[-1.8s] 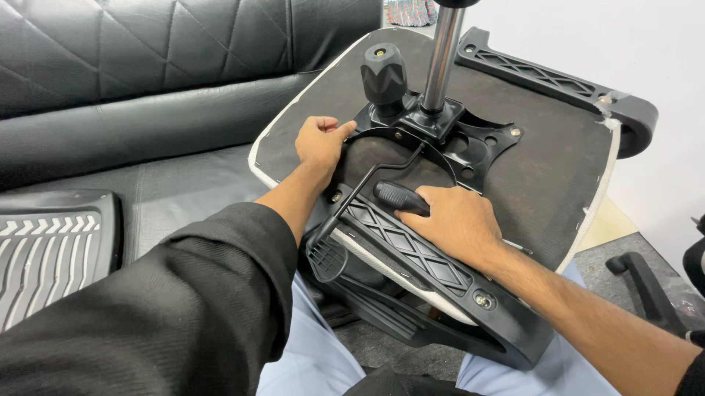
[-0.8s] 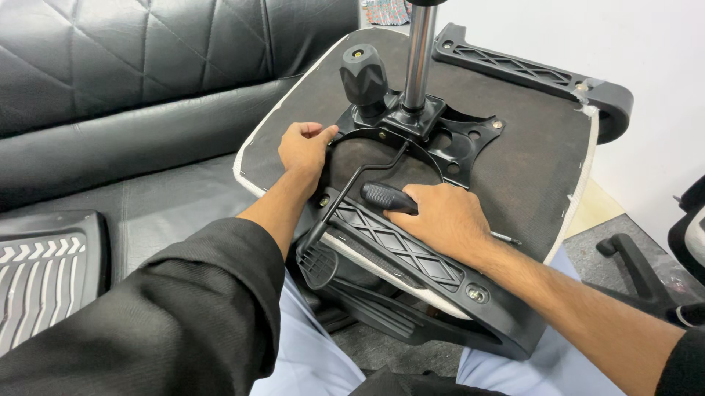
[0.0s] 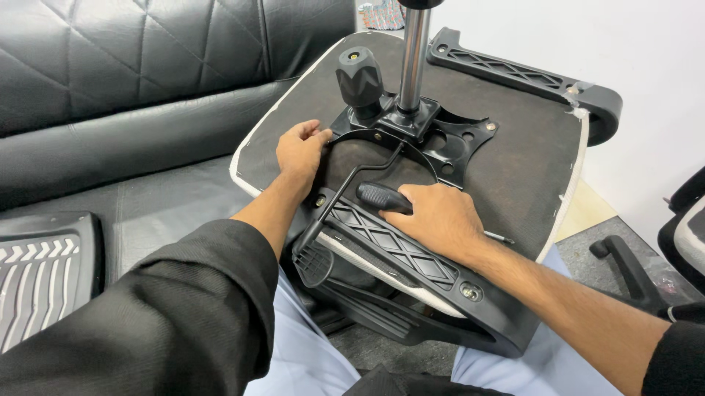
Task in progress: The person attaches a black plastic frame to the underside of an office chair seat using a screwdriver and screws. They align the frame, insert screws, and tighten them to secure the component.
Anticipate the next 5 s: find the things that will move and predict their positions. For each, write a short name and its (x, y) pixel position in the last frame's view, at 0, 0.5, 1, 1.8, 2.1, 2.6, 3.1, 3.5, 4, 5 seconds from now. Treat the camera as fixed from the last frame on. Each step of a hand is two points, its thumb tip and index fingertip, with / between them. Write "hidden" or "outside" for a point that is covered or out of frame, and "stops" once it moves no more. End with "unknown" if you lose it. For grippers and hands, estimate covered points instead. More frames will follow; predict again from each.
black-handled screwdriver: (399, 204) (399, 204) (398, 205) (398, 204) (398, 205) (377, 95) (320, 56) (319, 64) stops
left hand: (327, 133)/(319, 124) (329, 133)/(316, 129) (327, 137)/(315, 132) (326, 133)/(316, 129) (321, 135)/(316, 122) (309, 149)/(312, 128) (318, 144)/(321, 124) (331, 135)/(328, 126) stops
right hand: (381, 211)/(403, 213) (382, 212)/(402, 213) (381, 213)/(401, 212) (381, 213)/(401, 211) (381, 215)/(401, 212) (365, 86)/(353, 93) (312, 55)/(316, 35) (313, 66)/(314, 46) (316, 65)/(318, 44) (311, 67)/(314, 49)

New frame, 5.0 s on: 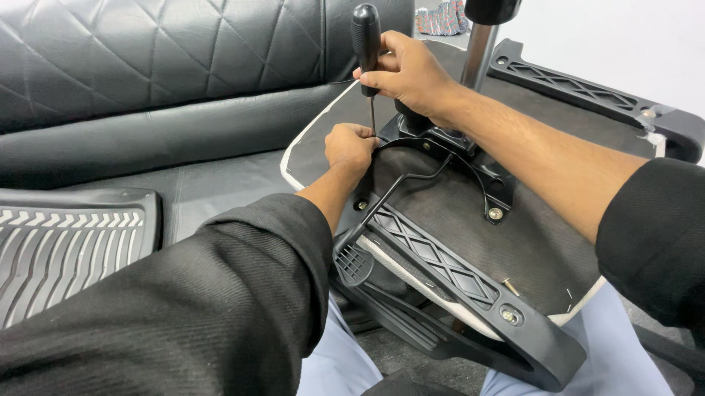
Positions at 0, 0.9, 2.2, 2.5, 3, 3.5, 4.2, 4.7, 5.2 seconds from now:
left hand: (376, 143)/(373, 137) (378, 141)/(377, 136) (376, 130)/(374, 128) (376, 131)/(375, 127) (374, 128)/(375, 123) (377, 114)/(374, 106) (377, 114)/(364, 104) (376, 114)/(371, 107) (372, 111)/(372, 105)
right hand: (363, 78)/(367, 61) (356, 95)/(352, 77) (356, 88)/(369, 72) (360, 84)/(358, 69) (360, 83)/(354, 63) (361, 85)/(353, 64) (358, 87)/(366, 72) (358, 88)/(363, 74) (363, 79)/(360, 61)

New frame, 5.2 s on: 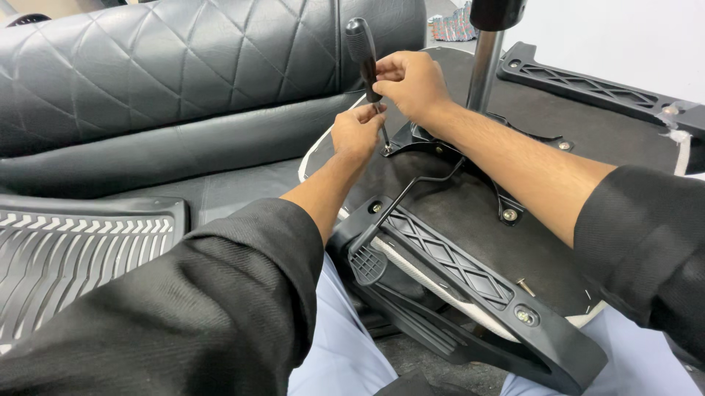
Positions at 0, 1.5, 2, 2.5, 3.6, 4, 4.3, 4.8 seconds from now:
black-handled screwdriver: (370, 84) (376, 89) (375, 86) (376, 86) (377, 87) (382, 89) (388, 86) (377, 85)
right hand: (376, 86)/(372, 68) (369, 99)/(374, 86) (369, 95)/(374, 82) (371, 98)/(376, 86) (379, 99)/(376, 86) (376, 102)/(375, 91) (375, 98)/(390, 89) (379, 96)/(378, 81)

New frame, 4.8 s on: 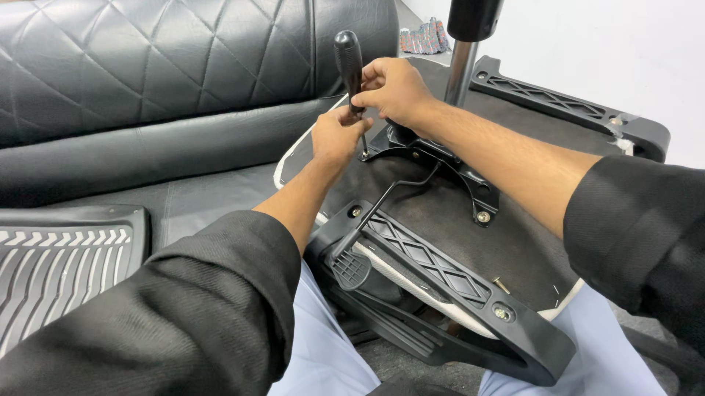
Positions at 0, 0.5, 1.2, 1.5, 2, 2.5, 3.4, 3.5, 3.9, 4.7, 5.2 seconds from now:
left hand: (369, 123)/(364, 113) (366, 127)/(361, 102) (369, 123)/(359, 117) (374, 125)/(363, 112) (369, 126)/(354, 119) (372, 129)/(362, 126) (375, 124)/(366, 122) (373, 123)/(360, 124) (374, 124)/(369, 119) (367, 125)/(361, 121) (371, 142)/(369, 137)

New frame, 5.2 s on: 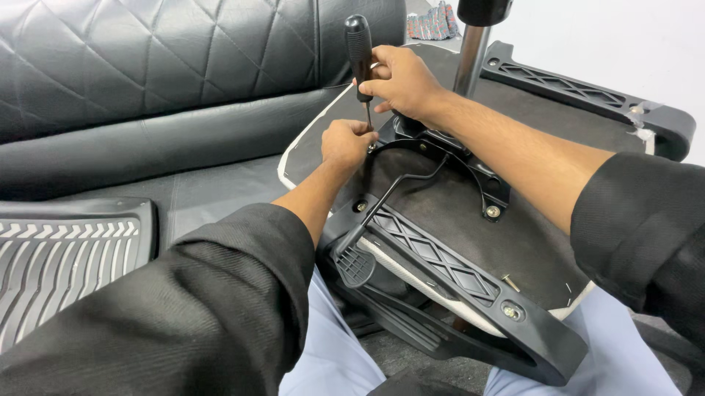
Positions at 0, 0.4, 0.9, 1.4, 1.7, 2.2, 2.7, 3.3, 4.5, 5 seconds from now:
brass screw: (371, 145) (371, 145) (373, 144) (374, 143) (372, 141) (373, 145) (373, 143) (376, 144) (372, 144) (361, 167)
left hand: (373, 135)/(371, 130) (373, 138)/(371, 139) (376, 140)/(373, 140) (374, 140)/(372, 139) (372, 141)/(372, 138) (372, 141)/(372, 140) (373, 140)/(372, 139) (374, 137)/(370, 135) (370, 137)/(366, 134) (365, 159)/(358, 154)
right hand: (362, 89)/(358, 75) (354, 98)/(357, 80) (361, 101)/(353, 83) (356, 97)/(352, 84) (353, 97)/(361, 85) (355, 94)/(345, 85) (351, 97)/(352, 86) (357, 94)/(347, 82) (353, 99)/(354, 92) (361, 93)/(355, 77)

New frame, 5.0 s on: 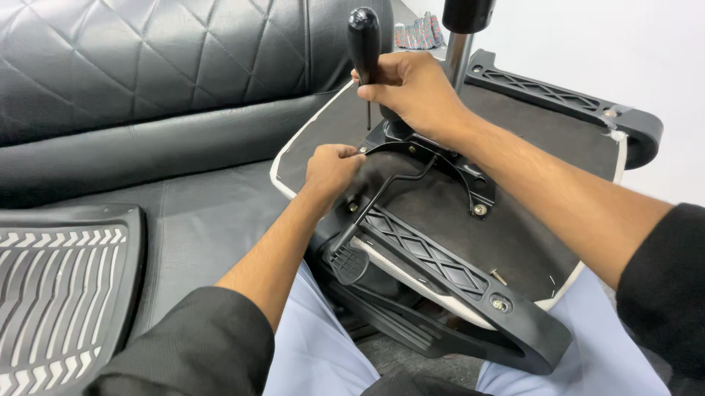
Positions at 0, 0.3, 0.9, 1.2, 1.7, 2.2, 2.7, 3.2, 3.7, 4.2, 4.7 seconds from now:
black-handled screwdriver: (367, 72) (405, 120) (463, 193) (462, 208) (465, 187) (483, 189) (484, 188) (485, 194) (484, 194) stops
office chair seat with armrests and gas lift: (449, 180) (449, 180) (438, 180) (440, 171) (435, 156) (449, 152) (448, 150) (449, 153) stops
left hand: (363, 159)/(356, 154) (376, 180)/(373, 181) (383, 235)/(370, 211) (385, 234)/(371, 204) (391, 220)/(358, 173) (403, 227)/(384, 196) (404, 224)/(381, 186) (401, 233)/(379, 184) (399, 231)/(377, 184) (399, 230)/(375, 182) (413, 226)/(375, 184)
right hand: (361, 93)/(354, 79) (388, 139)/(382, 124) (479, 201)/(467, 189) (473, 237)/(474, 204) (484, 215)/(487, 186) (521, 225)/(527, 196) (523, 230)/(536, 209) (525, 236)/(536, 218) (524, 235)/(536, 218) (523, 234)/(534, 217) (479, 277)/(533, 212)

